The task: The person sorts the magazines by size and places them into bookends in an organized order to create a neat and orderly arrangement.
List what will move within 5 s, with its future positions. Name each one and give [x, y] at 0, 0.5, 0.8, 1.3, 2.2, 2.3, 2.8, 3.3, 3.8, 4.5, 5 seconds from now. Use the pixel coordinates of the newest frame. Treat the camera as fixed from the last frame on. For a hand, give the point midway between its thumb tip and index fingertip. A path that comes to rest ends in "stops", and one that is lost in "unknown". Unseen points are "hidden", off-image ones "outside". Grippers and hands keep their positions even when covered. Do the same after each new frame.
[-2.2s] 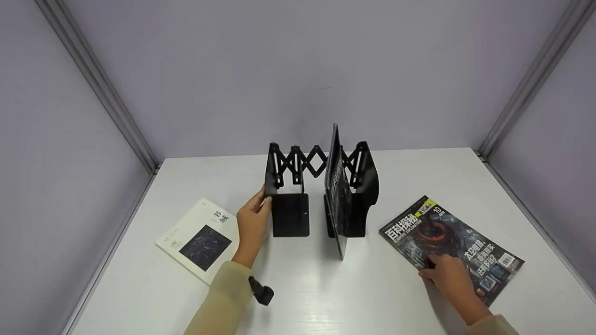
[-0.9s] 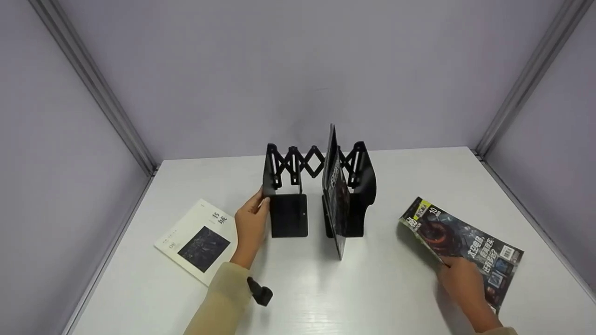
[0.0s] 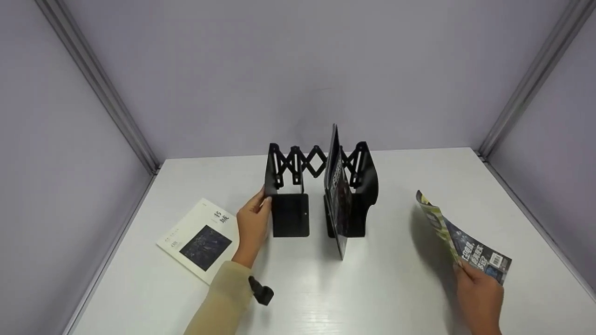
colorful magazine with dark front and green back cover: [458, 244] [450, 229] [454, 227] [456, 231] [440, 230] [438, 230] [425, 231] [408, 225] [397, 215] [379, 198] [365, 189]
right hand: [455, 259] [463, 257] [471, 257] [476, 256] [467, 257] [467, 258] [459, 262] [438, 253] [423, 241] [399, 224] [383, 214]

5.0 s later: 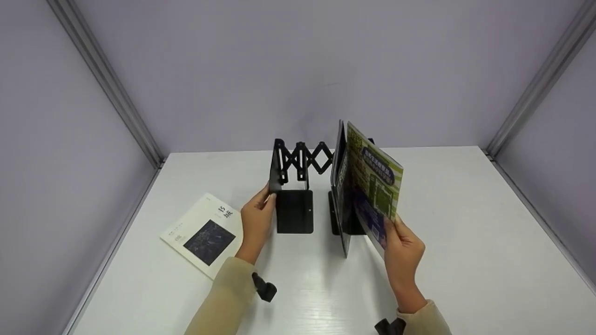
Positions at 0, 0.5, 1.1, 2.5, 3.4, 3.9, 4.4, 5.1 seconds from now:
colorful magazine with dark front and green back cover: [371, 187] [360, 185] [350, 187] [345, 189] stops
right hand: [389, 212] [373, 208] [358, 211] [355, 214] [385, 199] [384, 190] [380, 182] [380, 184]

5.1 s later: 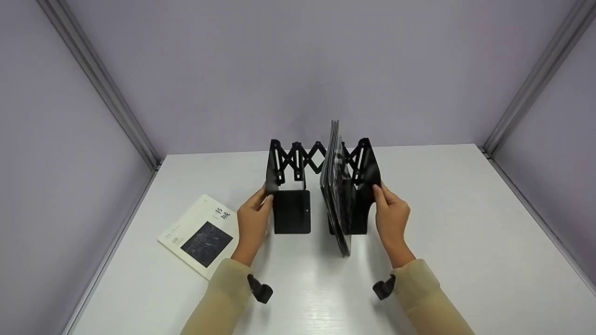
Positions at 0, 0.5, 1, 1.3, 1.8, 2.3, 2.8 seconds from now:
left hand: [271, 188] [270, 195] [247, 205] [227, 217] [191, 233] [185, 245] [183, 250]

